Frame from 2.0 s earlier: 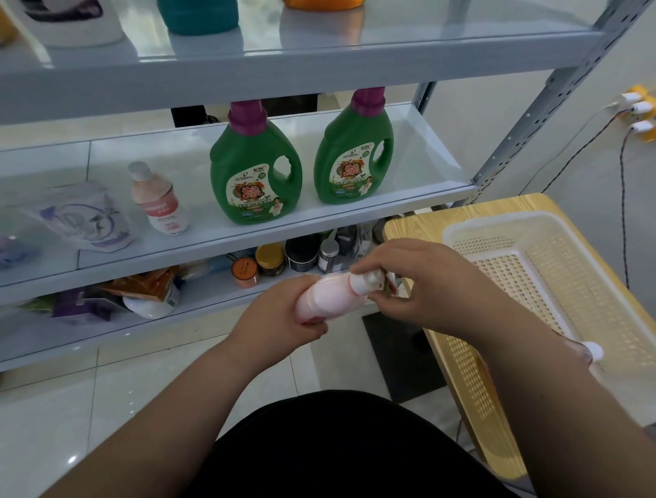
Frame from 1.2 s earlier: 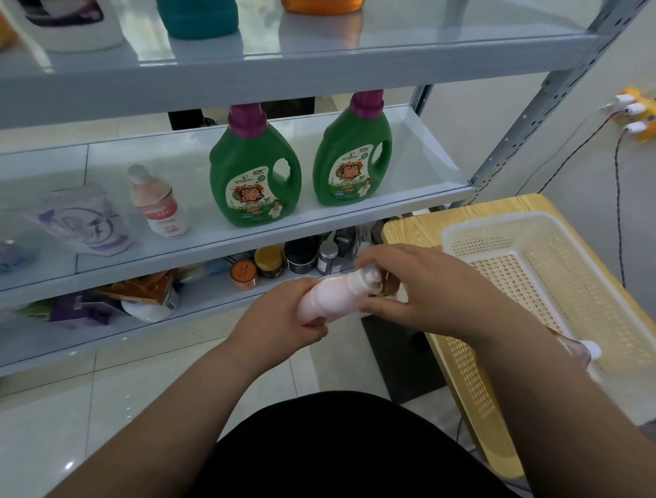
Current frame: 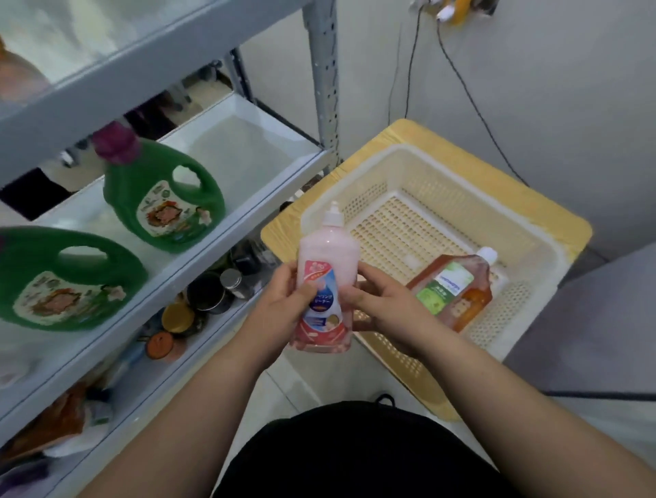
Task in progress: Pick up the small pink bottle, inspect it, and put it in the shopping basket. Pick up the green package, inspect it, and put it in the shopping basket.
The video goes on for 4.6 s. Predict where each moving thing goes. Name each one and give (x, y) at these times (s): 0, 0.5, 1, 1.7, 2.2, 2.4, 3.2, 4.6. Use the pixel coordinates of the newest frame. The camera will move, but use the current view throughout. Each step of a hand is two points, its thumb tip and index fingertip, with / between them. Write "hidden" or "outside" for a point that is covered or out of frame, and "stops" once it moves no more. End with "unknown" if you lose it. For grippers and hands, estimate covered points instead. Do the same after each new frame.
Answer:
small pink bottle: (326, 287) (384, 233) (363, 221) (361, 223) (358, 235) (358, 235) hidden hidden
left hand: (320, 280)/(315, 265) (342, 213)/(346, 191) (327, 215)/(336, 182) (340, 229)/(345, 215) (300, 337)/(295, 309) (247, 428)/(232, 390) outside outside
right hand: (338, 290)/(335, 264) (388, 242)/(393, 235) (365, 228)/(372, 227) (359, 243)/(380, 226) (339, 320)/(333, 302) (273, 394)/(264, 372) outside outside

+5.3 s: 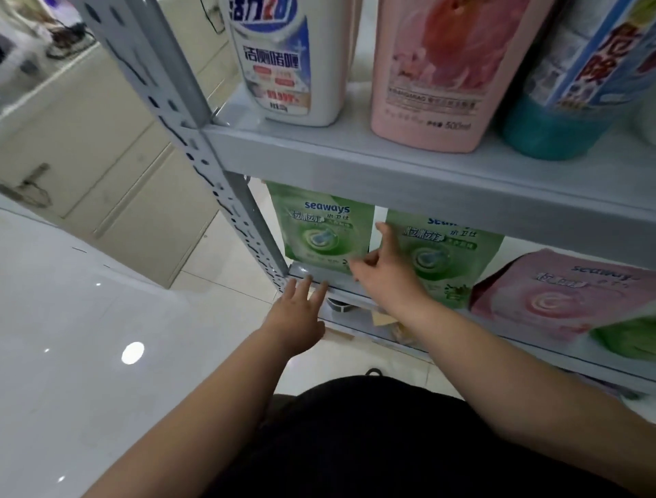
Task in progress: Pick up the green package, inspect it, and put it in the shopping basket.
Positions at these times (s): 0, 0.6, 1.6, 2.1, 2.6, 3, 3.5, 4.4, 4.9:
green Seaways laundry pod pouch: (323, 228) (335, 275) (390, 419) (376, 461) (315, 411) (283, 372) (358, 438) outside outside
left hand: (321, 322)/(322, 278) (274, 316)/(270, 279) (339, 440)/(371, 447) outside/(339, 450) (312, 416)/(306, 448) (246, 345)/(276, 376) (301, 449)/(326, 416) outside outside
right hand: (348, 257)/(370, 224) (358, 294)/(354, 283) (397, 475)/(423, 426) outside/(407, 467) (323, 412)/(316, 396) (309, 388)/(336, 360) (348, 497)/(381, 457) outside outside

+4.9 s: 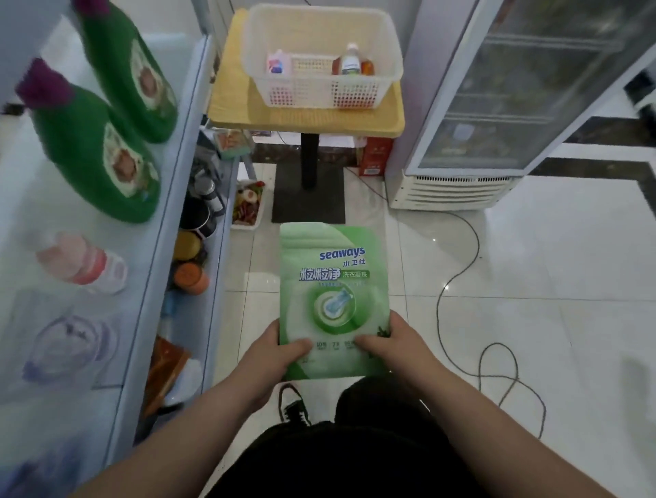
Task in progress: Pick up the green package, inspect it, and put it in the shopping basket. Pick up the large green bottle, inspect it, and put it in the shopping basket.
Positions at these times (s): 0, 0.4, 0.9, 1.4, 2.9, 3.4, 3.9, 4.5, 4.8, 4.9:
green Seaways laundry pod pouch: (334, 300) (378, 150) (372, 28) (314, 16) (330, 24) hidden hidden hidden hidden hidden
left hand: (312, 347)/(306, 323) (344, 208)/(336, 199) (345, 102)/(338, 93) (299, 69)/(291, 71) (330, 198)/(307, 203) (358, 449)/(333, 464) outside outside outside outside
right hand: (356, 341)/(358, 320) (383, 203)/(381, 195) (379, 87)/(378, 85) (329, 63)/(338, 63) (327, 170)/(314, 180) (321, 429)/(308, 446) outside outside outside outside

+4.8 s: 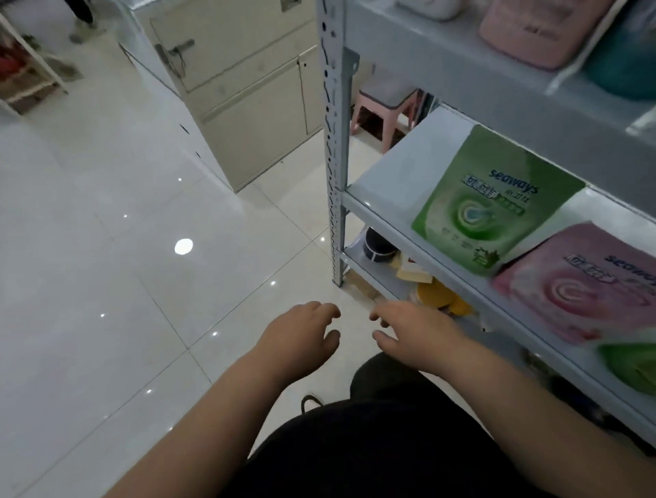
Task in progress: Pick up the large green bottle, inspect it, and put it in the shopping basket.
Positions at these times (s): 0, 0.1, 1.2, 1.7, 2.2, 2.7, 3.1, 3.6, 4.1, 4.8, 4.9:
green Seaways laundry pod pouch: (490, 202) (490, 202) (473, 209) (394, 256) (432, 256) (499, 340) (514, 351) (450, 302) (424, 256) (386, 228) (390, 229)
left hand: (336, 326)/(339, 309) (340, 305)/(345, 291) (439, 199)/(456, 191) (373, 231)/(381, 229) (396, 250)/(399, 270) (446, 313)/(468, 346) (441, 376)/(446, 335) (408, 294)/(410, 293) (387, 293)/(404, 305) (337, 234)/(353, 245) (334, 244)/(349, 244)
right hand: (372, 326)/(367, 310) (384, 312)/(381, 298) (430, 287)/(432, 286) (390, 283)/(412, 280) (464, 289)/(432, 279) (511, 359)/(517, 332) (505, 390)/(518, 356) (455, 329)/(446, 326) (372, 293)/(397, 269) (377, 288)/(401, 273) (374, 286)/(393, 272)

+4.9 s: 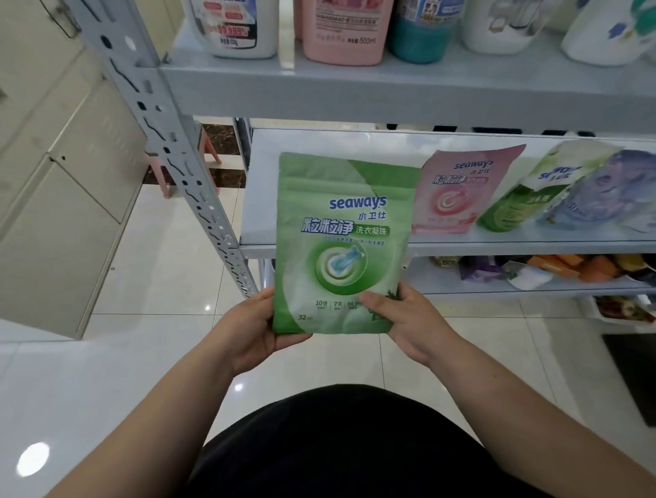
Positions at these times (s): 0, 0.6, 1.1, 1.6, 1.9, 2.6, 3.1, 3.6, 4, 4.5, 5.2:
green Seaways laundry pod pouch: (342, 245) (330, 253) (356, 216) (341, 185) (341, 189) (342, 188) (344, 183) stops
pink Seaways laundry pod pouch: (460, 191) (460, 191) (460, 191) (460, 191) (460, 191) (460, 191) (460, 191) (460, 191) (461, 195) (478, 263) (462, 304)
left hand: (290, 296)/(305, 285) (290, 308)/(300, 291) (308, 281)/(321, 258) (320, 222)/(315, 219) (317, 224)/(300, 217) (313, 245)/(303, 231) (333, 273)/(331, 249) (416, 230)/(399, 201) (427, 200)/(429, 194) (449, 257)/(449, 252) (470, 353)/(488, 362)
right hand: (361, 298)/(355, 277) (352, 302)/(352, 286) (366, 270)/(368, 261) (349, 220)/(355, 212) (359, 219)/(373, 214) (371, 229)/(373, 227) (383, 258)/(381, 245) (445, 282)/(439, 274) (500, 274)/(488, 267) (507, 293)/(478, 275) (484, 340)/(465, 349)

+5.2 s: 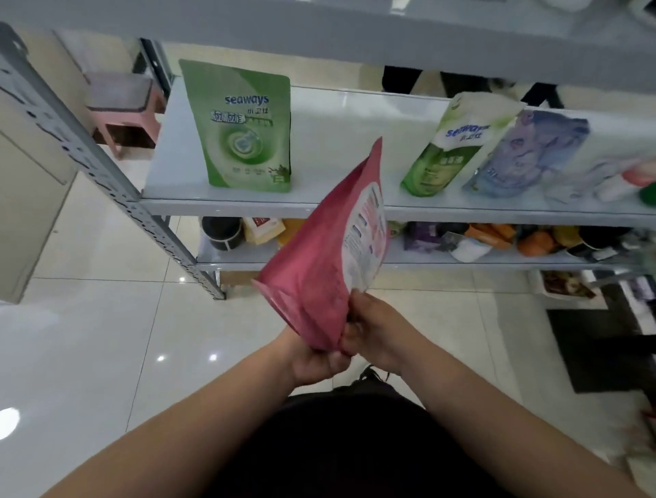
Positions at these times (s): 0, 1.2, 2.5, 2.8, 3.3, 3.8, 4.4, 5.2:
pink Seaways laundry pod pouch: (330, 257) (466, 269) (358, 202) (367, 192) (354, 148) (346, 144) stops
left hand: (341, 308)/(349, 315) (411, 301)/(404, 299) (319, 262)/(314, 239) (323, 242)/(319, 219) (307, 228)/(300, 196) (303, 238)/(304, 212) (367, 274)/(367, 251) (446, 171)/(435, 156)
right hand: (336, 290)/(331, 303) (470, 315)/(469, 276) (369, 245)/(372, 228) (373, 233)/(379, 224) (367, 172)/(374, 174) (366, 186)/(372, 175) (435, 286)/(428, 276) (494, 240)/(480, 235)

